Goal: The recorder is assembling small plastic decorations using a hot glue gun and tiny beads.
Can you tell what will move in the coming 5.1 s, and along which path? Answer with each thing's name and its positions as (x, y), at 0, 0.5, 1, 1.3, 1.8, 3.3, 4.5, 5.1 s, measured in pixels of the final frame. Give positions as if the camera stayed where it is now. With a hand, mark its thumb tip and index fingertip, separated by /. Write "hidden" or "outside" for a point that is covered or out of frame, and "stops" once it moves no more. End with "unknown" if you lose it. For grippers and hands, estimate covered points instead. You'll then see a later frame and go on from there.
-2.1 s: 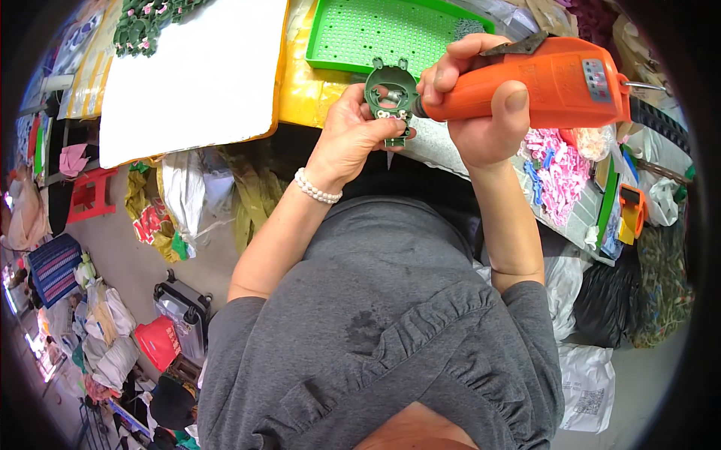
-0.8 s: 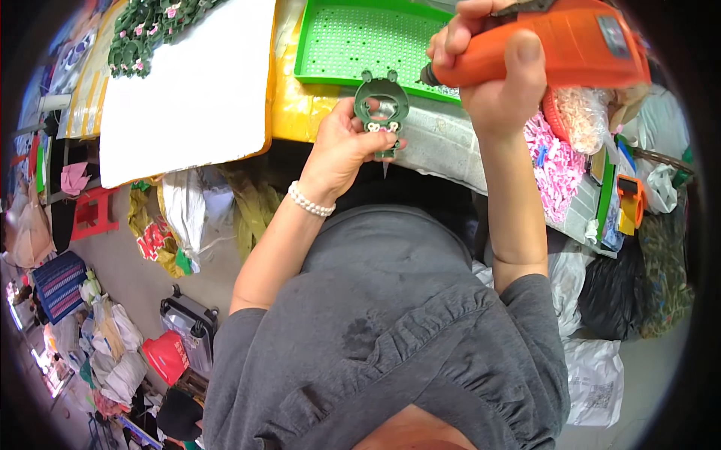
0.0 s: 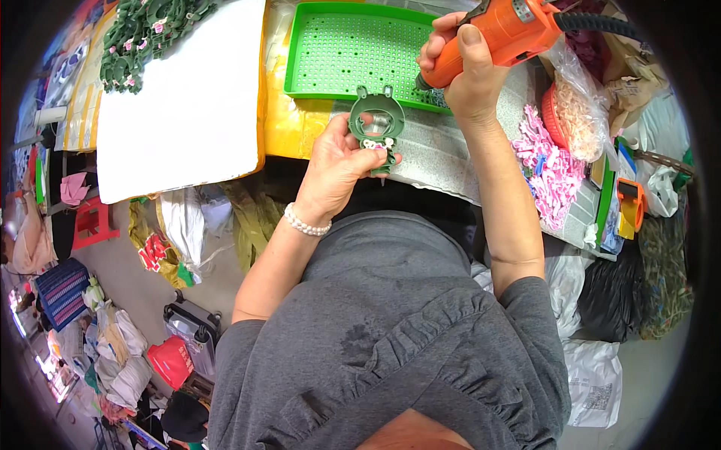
orange electric screwdriver: (496, 38) (496, 46) (509, 50) (527, 112) (423, 166) (519, 102) (541, 28) (546, 33)
dark green bear-shaped plastic frame: (376, 127) (379, 127) (379, 126) (380, 122) (379, 122) (109, 234) hidden hidden
left hand: (384, 150)/(376, 117) (385, 150)/(376, 120) (386, 148)/(377, 119) (388, 144)/(379, 119) (390, 146)/(382, 120) (128, 230)/(114, 230) (345, 104)/(307, 69) (343, 108)/(311, 74)
right hand: (465, 28)/(442, 24) (467, 27)/(446, 24) (485, 25)/(463, 17) (581, 122)/(475, 37) (505, 139)/(410, 75) (547, 63)/(491, 30) (484, 26)/(491, 8) (485, 51)/(492, 37)

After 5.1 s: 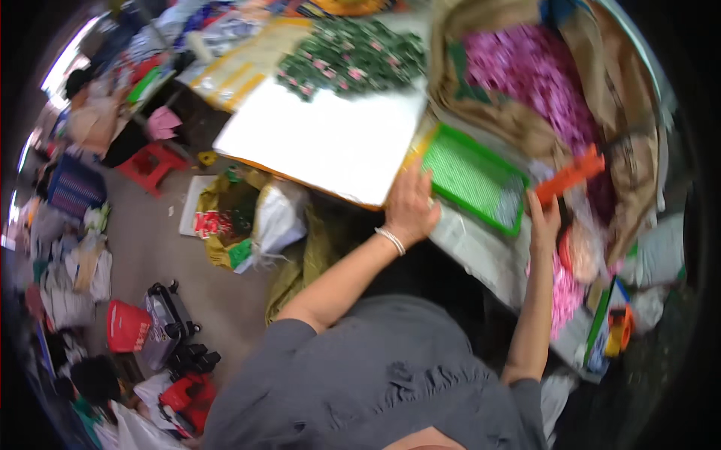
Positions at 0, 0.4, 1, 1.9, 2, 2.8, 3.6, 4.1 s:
right hand: (530, 194)/(538, 186) (527, 223)/(538, 213) (482, 237)/(488, 212) (498, 245)/(498, 220) (497, 244)/(498, 219) (492, 250)/(493, 223) unknown

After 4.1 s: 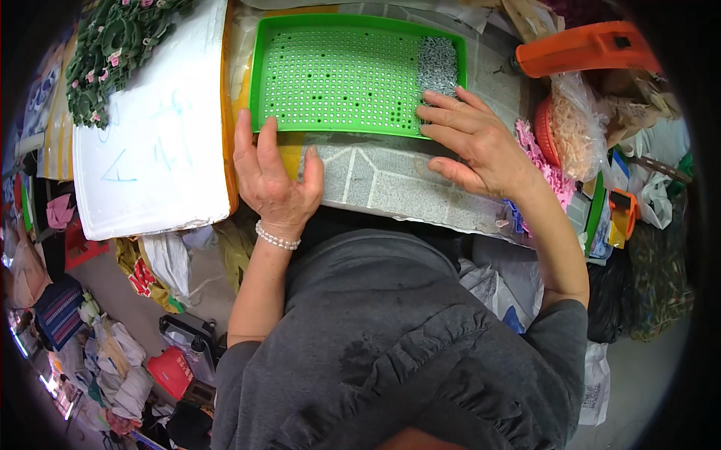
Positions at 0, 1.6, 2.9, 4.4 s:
right hand: (435, 167)/(427, 127) (429, 144)/(428, 88) (434, 205)/(434, 189) (400, 217)/(406, 195)

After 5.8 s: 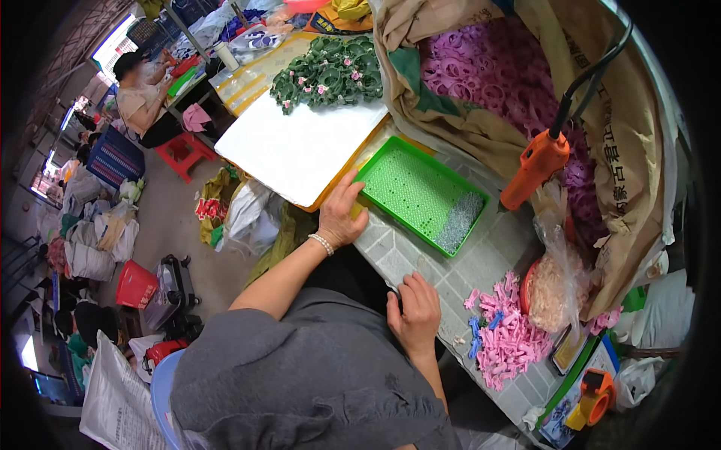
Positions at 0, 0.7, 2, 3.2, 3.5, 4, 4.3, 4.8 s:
left hand: (362, 209)/(362, 183) (362, 208)/(361, 184) (367, 214)/(366, 188) (371, 216)/(369, 190) (371, 215)/(368, 188) (336, 206)/(323, 169) (291, 126)/(276, 114) (303, 108)/(290, 114)

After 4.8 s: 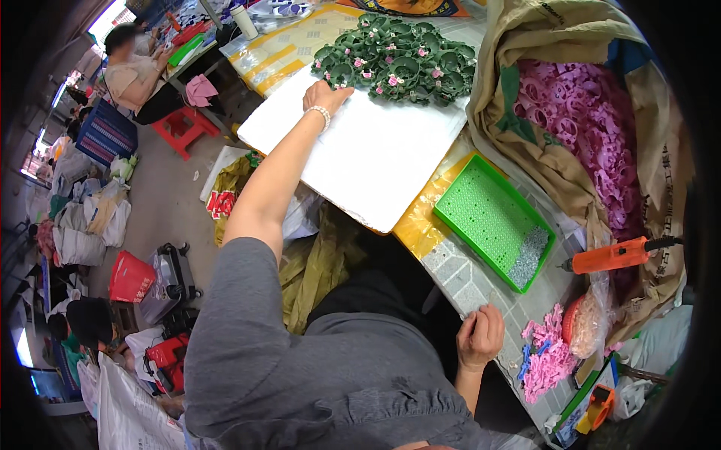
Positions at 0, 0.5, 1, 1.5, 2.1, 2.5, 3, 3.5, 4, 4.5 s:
dark green bear-shaped plastic frame: (339, 77) (339, 76) (341, 82) (376, 132) (454, 226) (477, 265) (472, 272) (444, 266) (440, 274) (438, 278)
left hand: (353, 93)/(332, 97) (348, 93)/(336, 98) (347, 101)/(337, 102) (372, 153)/(357, 145) (436, 242)/(422, 230) (460, 292)/(448, 265) (458, 293)/(470, 254) (443, 280)/(446, 255) (437, 285)/(441, 262) (435, 287)/(441, 267)
right hand: (478, 314)/(481, 312) (479, 313)/(481, 311) (477, 313)/(481, 312) (478, 312)/(482, 311) (483, 285)/(499, 267) (496, 261)/(501, 253) (487, 264)/(491, 258) (496, 293)/(510, 284) (516, 292)/(522, 290) (512, 305)/(517, 308)

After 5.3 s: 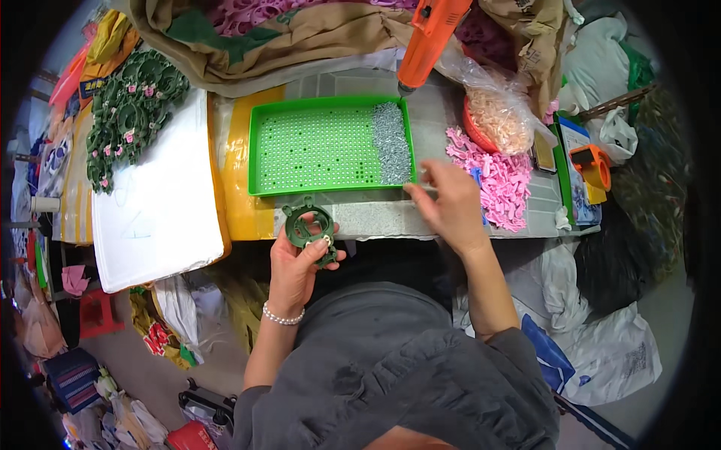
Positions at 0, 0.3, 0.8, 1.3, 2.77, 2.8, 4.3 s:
orange electric screwdriver: (430, 36) (438, 41) (419, 76) (439, 89) (463, 94) (465, 93) (443, 94)
dark green bear-shaped plastic frame: (310, 231) (311, 229) (328, 208) stops
left hand: (324, 241)/(314, 213) (326, 244)/(316, 208) (345, 228)/(331, 197) (350, 226)/(334, 195) (349, 226)/(334, 199) stops
right hand: (412, 185)/(424, 164) (430, 44)/(460, 28) (387, 64)/(401, 39) (382, 94)/(386, 91) (421, 99)/(403, 99) (425, 97)/(405, 97) (400, 101)/(392, 106)

